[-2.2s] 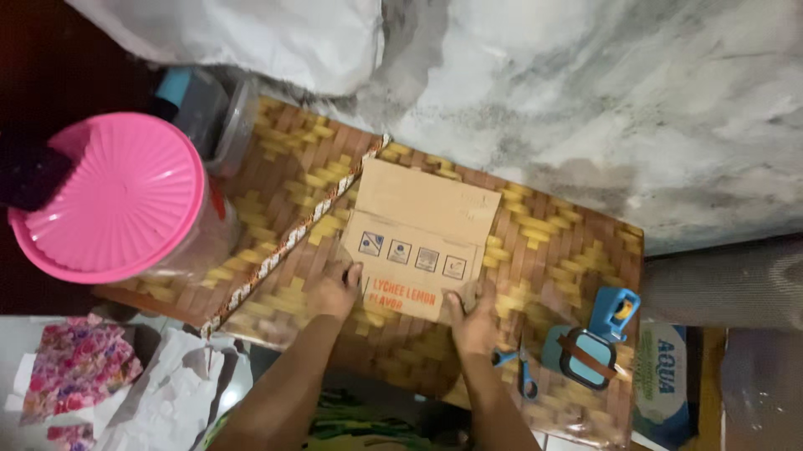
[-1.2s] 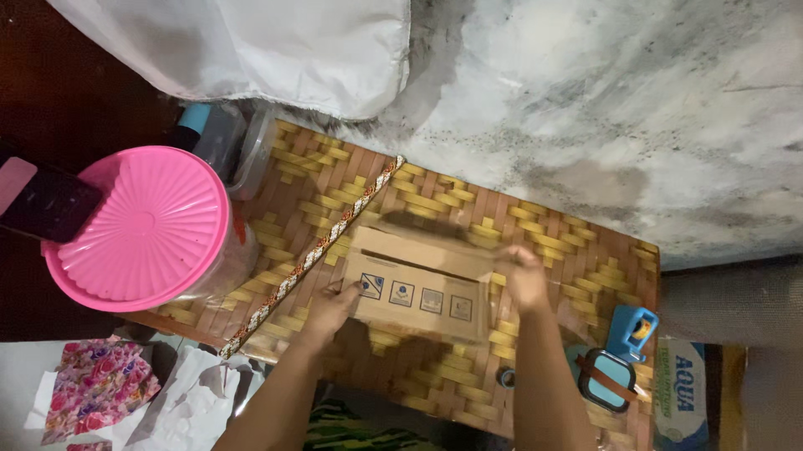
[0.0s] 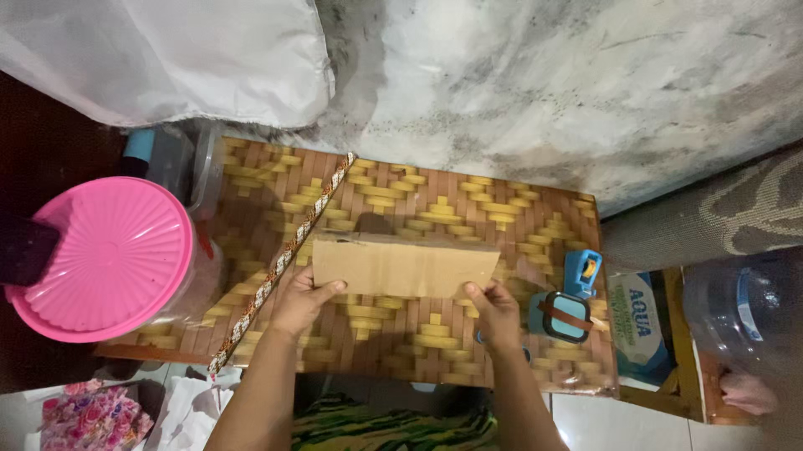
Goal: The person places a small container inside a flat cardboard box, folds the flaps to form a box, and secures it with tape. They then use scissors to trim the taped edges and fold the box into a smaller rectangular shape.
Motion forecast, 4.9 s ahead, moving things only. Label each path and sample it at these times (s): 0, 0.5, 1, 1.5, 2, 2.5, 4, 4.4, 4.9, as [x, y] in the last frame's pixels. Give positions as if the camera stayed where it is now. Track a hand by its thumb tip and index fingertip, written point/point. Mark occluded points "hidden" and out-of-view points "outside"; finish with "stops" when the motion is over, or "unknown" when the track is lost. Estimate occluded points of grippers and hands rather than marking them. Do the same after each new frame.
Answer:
printed brown cardboard box: [404, 266] [399, 271] [400, 271] [403, 287] [404, 276] [375, 247] [360, 229] stops
blue tape dispenser: [581, 273] [581, 273] [581, 273] [581, 273] [581, 273] [576, 275] [457, 243] stops
left hand: [343, 283]/[344, 271] [352, 288]/[351, 280] [357, 284]/[355, 274] [360, 283]/[363, 280] [361, 286]/[364, 285] [351, 278]/[347, 273] [339, 261]/[338, 256] stops
right hand: [471, 286]/[470, 283] [452, 306]/[459, 300] [456, 294]/[456, 294] [466, 283]/[466, 281] [468, 282]/[469, 278] [552, 290]/[569, 287] [473, 248]/[472, 252] [490, 259]/[477, 264] [468, 271]/[469, 277]

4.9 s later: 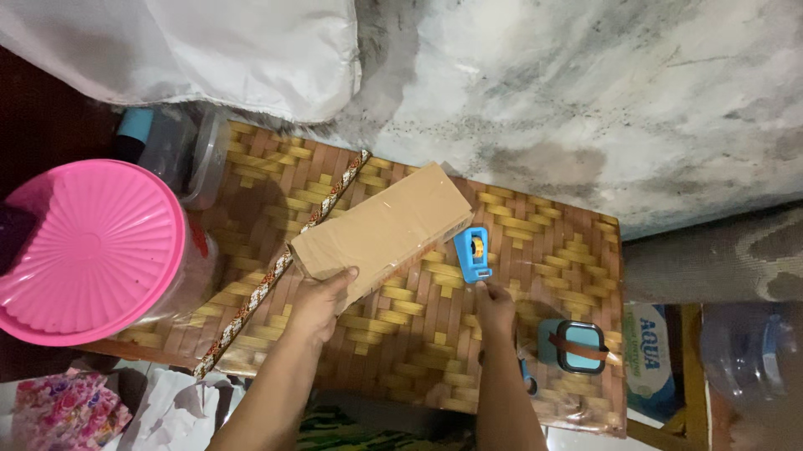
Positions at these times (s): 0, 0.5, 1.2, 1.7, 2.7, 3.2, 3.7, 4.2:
printed brown cardboard box: [381, 234] [381, 238] [415, 247] [440, 265] [443, 259] [375, 235] stops
left hand: [352, 269]/[348, 254] [353, 272]/[350, 262] [371, 285]/[374, 271] [387, 304]/[391, 286] [370, 302]/[367, 269] [341, 267]/[340, 252] stops
right hand: [479, 284]/[479, 289] [478, 287]/[490, 293] [432, 338]/[444, 301] [453, 322]/[469, 313] [478, 313]/[481, 307] [502, 276]/[501, 275] [481, 262]/[479, 266] [483, 280]/[481, 291]

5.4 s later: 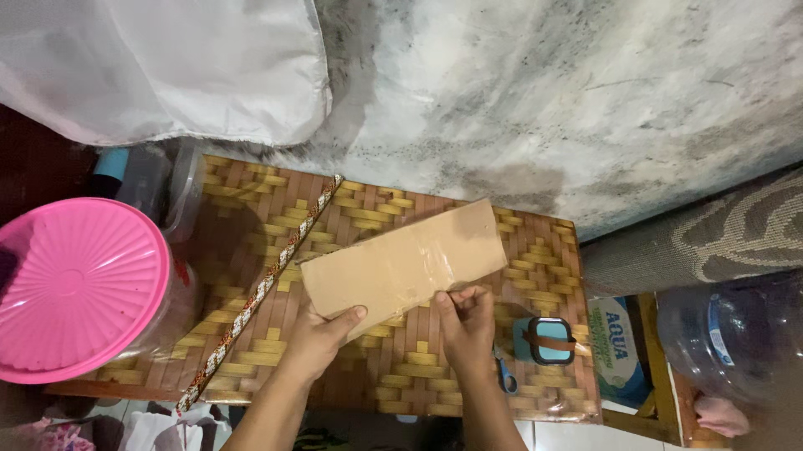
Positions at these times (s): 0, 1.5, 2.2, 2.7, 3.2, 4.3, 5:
printed brown cardboard box: [405, 267] [355, 196] [387, 206] [393, 206] [410, 221] [421, 255] [423, 280]
blue-handled scissors: [503, 371] [458, 359] [466, 394] [471, 390] [484, 389] [563, 437] [540, 405]
left hand: [360, 309]/[358, 285] [370, 291]/[369, 255] [401, 307]/[403, 296] [409, 319]/[411, 310] [418, 326]/[419, 317] [421, 341]/[427, 322] [408, 352]/[412, 345]
right hand: [441, 298]/[458, 296] [451, 351]/[465, 336] [434, 401]/[401, 355] [416, 386]/[410, 356] [419, 371]/[411, 354] [419, 367]/[476, 331] [440, 341]/[475, 314]

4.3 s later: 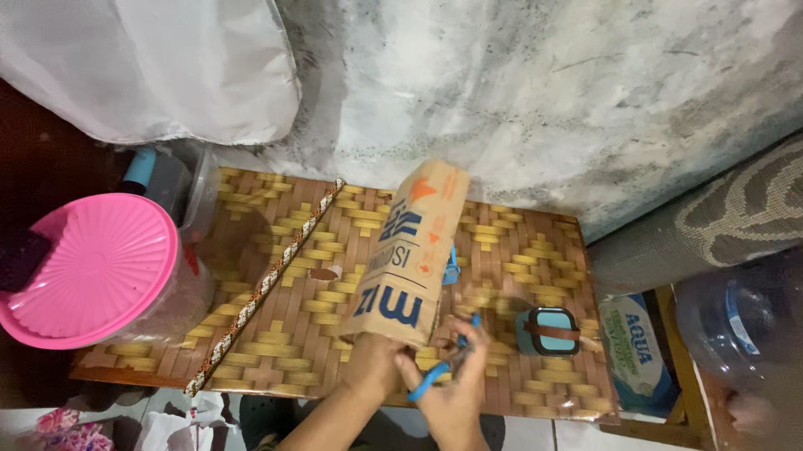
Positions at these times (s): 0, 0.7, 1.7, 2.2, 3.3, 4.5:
printed brown cardboard box: [409, 256] [413, 280] [350, 202] [371, 213] [366, 219] [399, 214]
blue-handled scissors: [445, 361] [443, 342] [411, 396] [414, 380] [452, 344] [401, 375]
left hand: [413, 340]/[418, 321] [400, 352]/[404, 345] [367, 312]/[364, 282] [376, 319]/[380, 305] [399, 325]/[396, 307] [372, 307]/[381, 294]
right hand: [403, 360]/[457, 322] [427, 336]/[459, 308] [419, 425]/[387, 384] [396, 414]/[389, 381] [434, 337]/[430, 329] [387, 406]/[386, 362]

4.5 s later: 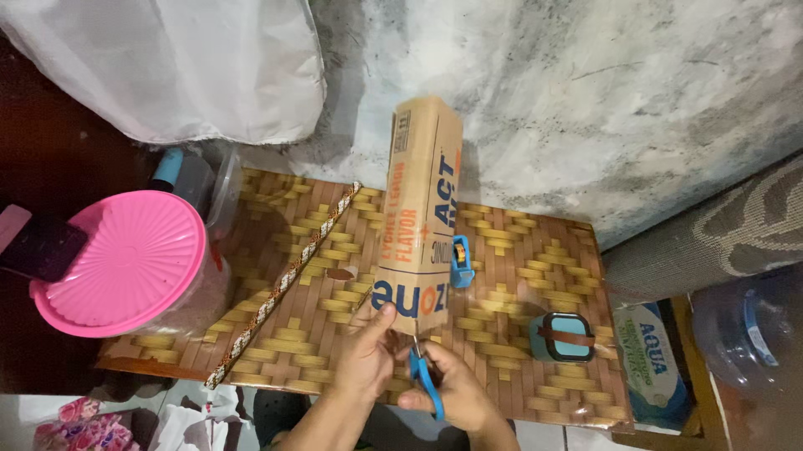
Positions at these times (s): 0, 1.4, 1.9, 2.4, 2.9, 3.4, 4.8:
printed brown cardboard box: [418, 215] [406, 225] [389, 238] [430, 292] [439, 313] [437, 308] [444, 336]
blue-handled scissors: [420, 366] [435, 358] [472, 373] [510, 374] stops
left hand: [389, 305]/[397, 293] [406, 316]/[409, 302] [362, 286]/[372, 286] [382, 317]/[395, 303] [403, 352]/[378, 263] [409, 332]/[397, 276] [413, 370]/[421, 319]
right hand: [401, 403]/[400, 361] [414, 374]/[415, 358] [448, 390]/[462, 355] [465, 328]/[467, 304] [499, 310]/[491, 309] [476, 322]/[487, 294] [482, 282]/[482, 258]

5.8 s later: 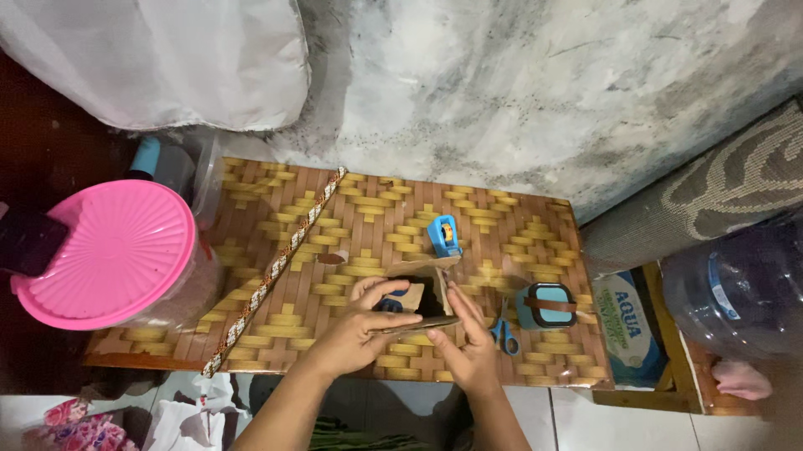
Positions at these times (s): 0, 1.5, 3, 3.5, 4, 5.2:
printed brown cardboard box: [420, 298] [417, 293] [422, 294] [425, 294] [420, 293] [426, 279]
left hand: [399, 337]/[417, 320] [374, 315]/[388, 288] [389, 306]/[381, 281] [405, 303]/[395, 283] [412, 323]/[395, 280] [384, 298]/[365, 258]
right hand: [430, 332]/[447, 293] [449, 330]/[449, 308] [454, 294]/[459, 318] [448, 297]/[485, 286] [441, 308]/[461, 289] [422, 322]/[414, 287]

